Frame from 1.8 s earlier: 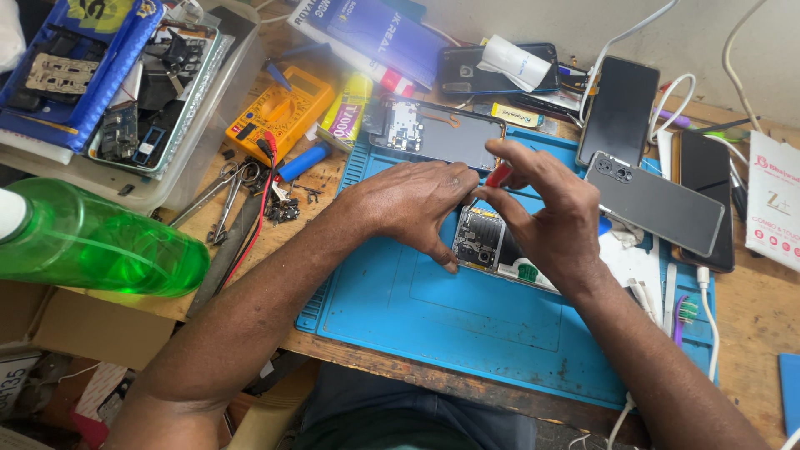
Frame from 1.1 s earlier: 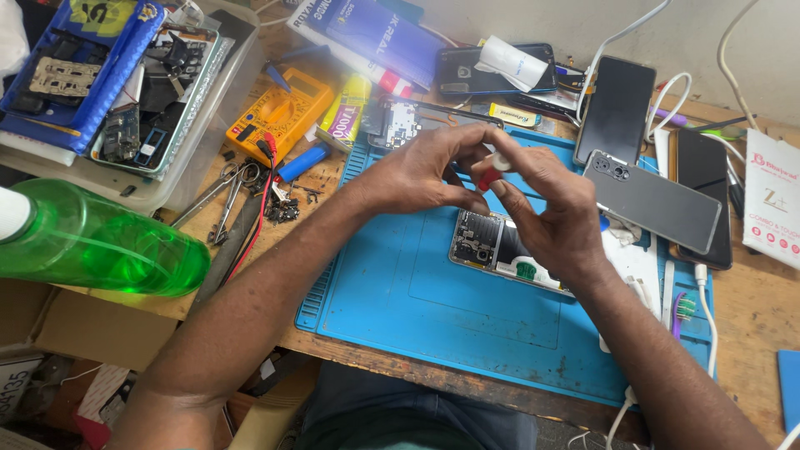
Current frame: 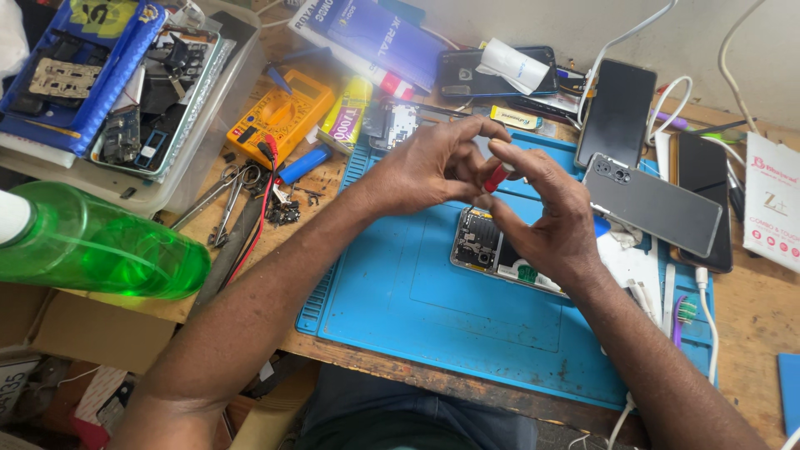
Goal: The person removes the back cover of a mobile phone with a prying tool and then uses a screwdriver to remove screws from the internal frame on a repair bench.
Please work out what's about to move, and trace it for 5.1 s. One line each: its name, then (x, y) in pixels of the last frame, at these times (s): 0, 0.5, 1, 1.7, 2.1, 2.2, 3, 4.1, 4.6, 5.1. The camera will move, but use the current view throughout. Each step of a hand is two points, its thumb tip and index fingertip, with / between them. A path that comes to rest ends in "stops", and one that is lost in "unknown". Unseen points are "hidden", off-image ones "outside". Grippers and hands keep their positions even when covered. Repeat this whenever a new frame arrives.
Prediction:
red-handled screwdriver: (494, 180) (518, 167) (539, 158) (496, 196) stops
left hand: (486, 199)/(504, 141) (463, 191)/(466, 183) (482, 199)/(482, 193) (456, 271)/(465, 199) (454, 269)/(464, 201) (455, 269)/(463, 199) (479, 208)/(500, 136) (487, 219)/(517, 138) (494, 236)/(518, 154) (485, 225)/(495, 177)
right hand: (482, 205)/(493, 148) (507, 184)/(536, 121) (526, 169)/(572, 112) (486, 218)/(500, 159) (486, 215)/(502, 158) (483, 219)/(498, 162) (490, 213)/(491, 163) (480, 217)/(489, 164) (479, 215)/(486, 170) (487, 219)/(487, 161)

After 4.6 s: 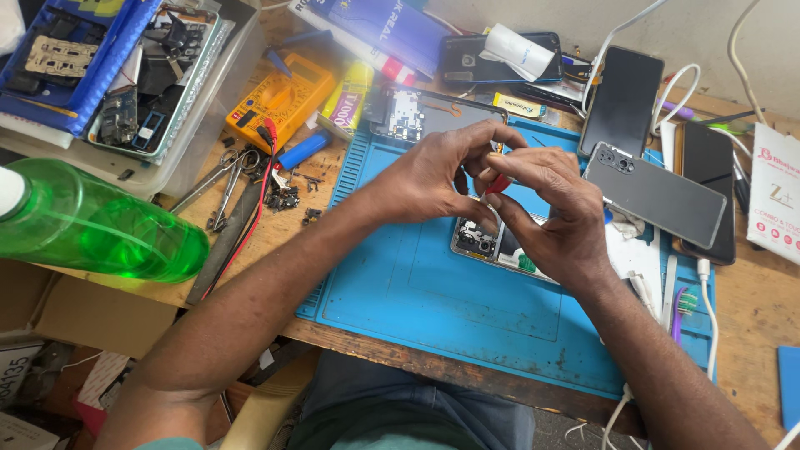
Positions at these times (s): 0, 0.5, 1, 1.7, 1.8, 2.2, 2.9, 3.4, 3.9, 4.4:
red-handled screwdriver: (496, 186) (495, 191) (500, 184) (539, 158) (568, 142) (602, 140) (584, 143) (533, 204) (529, 204) (518, 209)
opened phone with exposed internals: (511, 244) (511, 244) (511, 244) (511, 244) (511, 244) (525, 239) (517, 232) stops
left hand: (497, 228)/(523, 146) (488, 217)/(500, 168) (466, 222)/(470, 211) (483, 187)/(485, 179) (480, 221)/(483, 182) (455, 255)/(484, 188) (450, 256)/(480, 188) (450, 256)/(481, 186) (451, 255)/(482, 185) (479, 235)/(513, 159)
right hand: (483, 206)/(491, 160) (490, 211)/(492, 151) (497, 204)/(505, 141) (526, 172)/(567, 107) (553, 151)/(613, 89) (586, 151)/(655, 75) (571, 153)/(633, 93) (522, 213)/(556, 164) (510, 224)/(548, 174) (514, 229)/(522, 190)

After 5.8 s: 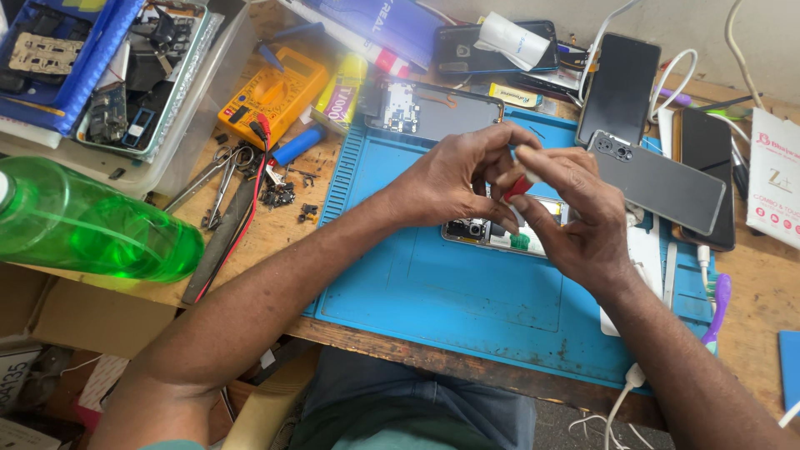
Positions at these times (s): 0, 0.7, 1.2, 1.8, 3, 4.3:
red-handled screwdriver: (514, 189) (518, 191) (513, 185) (517, 192) (517, 190) (550, 169)
white multi-head charging cable: (635, 375) (635, 375) (676, 415) hidden hidden hidden
purple toothbrush: (718, 315) (718, 315) (726, 353) (722, 329) (714, 343) (714, 343)
metal tweezers: (670, 275) (670, 275) (688, 302) (684, 279) (680, 286) (680, 286)
left hand: (508, 226)/(532, 154) (511, 214)/(522, 195) (508, 211)/(518, 191) (517, 220)/(514, 197) (490, 220)/(521, 167) (465, 170)/(479, 167)
right hand: (511, 206)/(519, 158) (739, 151)/(723, 136) (685, 371)/(703, 316) (660, 325)/(677, 287) (510, 206)/(525, 160) (532, 185)/(586, 128)

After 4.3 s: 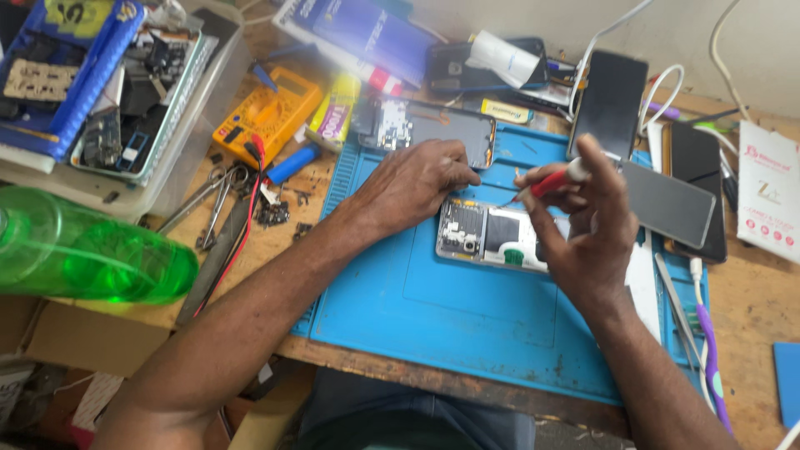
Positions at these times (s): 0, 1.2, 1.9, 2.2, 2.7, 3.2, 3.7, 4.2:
red-handled screwdriver: (544, 186) (509, 222) stops
left hand: (460, 184)/(474, 182) (452, 257)/(473, 181) (505, 264)/(531, 182) (504, 249)/(525, 179) (509, 238)/(531, 178) (502, 233)/(539, 171) (488, 244)/(503, 200) (470, 210)/(461, 194)
right hand: (526, 201)/(578, 147) (497, 244)/(513, 195) (507, 239)/(508, 192) (511, 237)/(515, 195) (509, 231)/(511, 194) (511, 232)/(515, 196) (500, 245)/(504, 198) (507, 246)/(498, 190)

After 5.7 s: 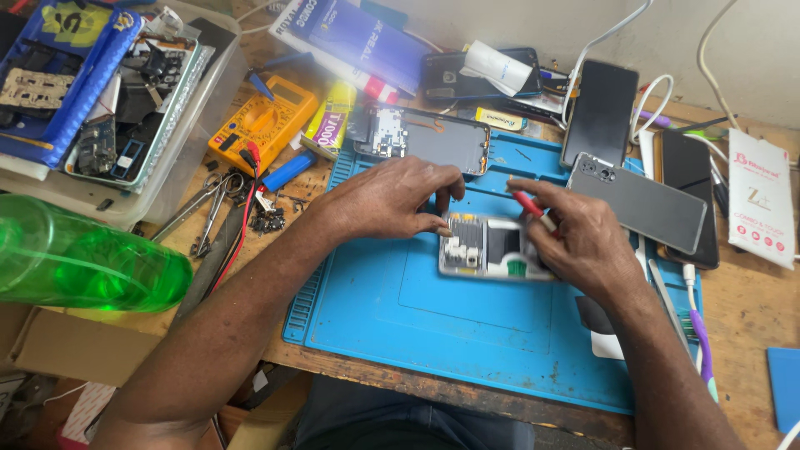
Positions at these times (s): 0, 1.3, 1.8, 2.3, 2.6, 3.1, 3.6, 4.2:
red-handled screwdriver: (530, 207) (547, 205) (494, 240) stops
opened phone with exposed internals: (502, 249) (504, 266) stops
left hand: (445, 234)/(449, 197) (450, 243)/(451, 207) (443, 294)/(459, 222) (445, 253)/(475, 210) (473, 259)/(524, 186) (482, 270)/(527, 188) (484, 259)/(534, 186) (485, 255)/(533, 191)
right hand: (528, 221)/(515, 183) (530, 220)/(579, 169) (486, 256)/(504, 211) (476, 268)/(502, 224) (478, 274)/(486, 223) (492, 256)/(493, 218) stops

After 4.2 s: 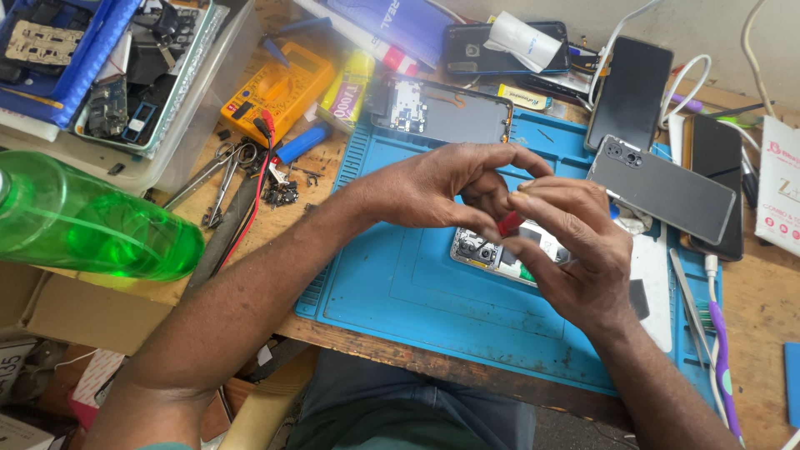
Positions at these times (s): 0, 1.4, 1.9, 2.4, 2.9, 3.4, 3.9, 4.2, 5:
red-handled screwdriver: (508, 225) (517, 216) (511, 229) (557, 196) (538, 207) (514, 233) (510, 239) (502, 242) (500, 235)
left hand: (502, 240)/(555, 176) (483, 229)/(510, 200) (482, 200)/(489, 188) (486, 232)/(480, 221) (476, 202)/(486, 183) (457, 270)/(482, 201) (458, 268)/(481, 204) (459, 269)/(484, 204) (501, 265)/(541, 177)
right hand: (506, 244)/(515, 206) (514, 237)/(519, 183) (507, 247)/(517, 190) (544, 209)/(611, 150) (523, 220)/(575, 162) (502, 250)/(528, 193) (495, 256)/(521, 208) (497, 262)/(502, 210) (502, 256)/(502, 211)

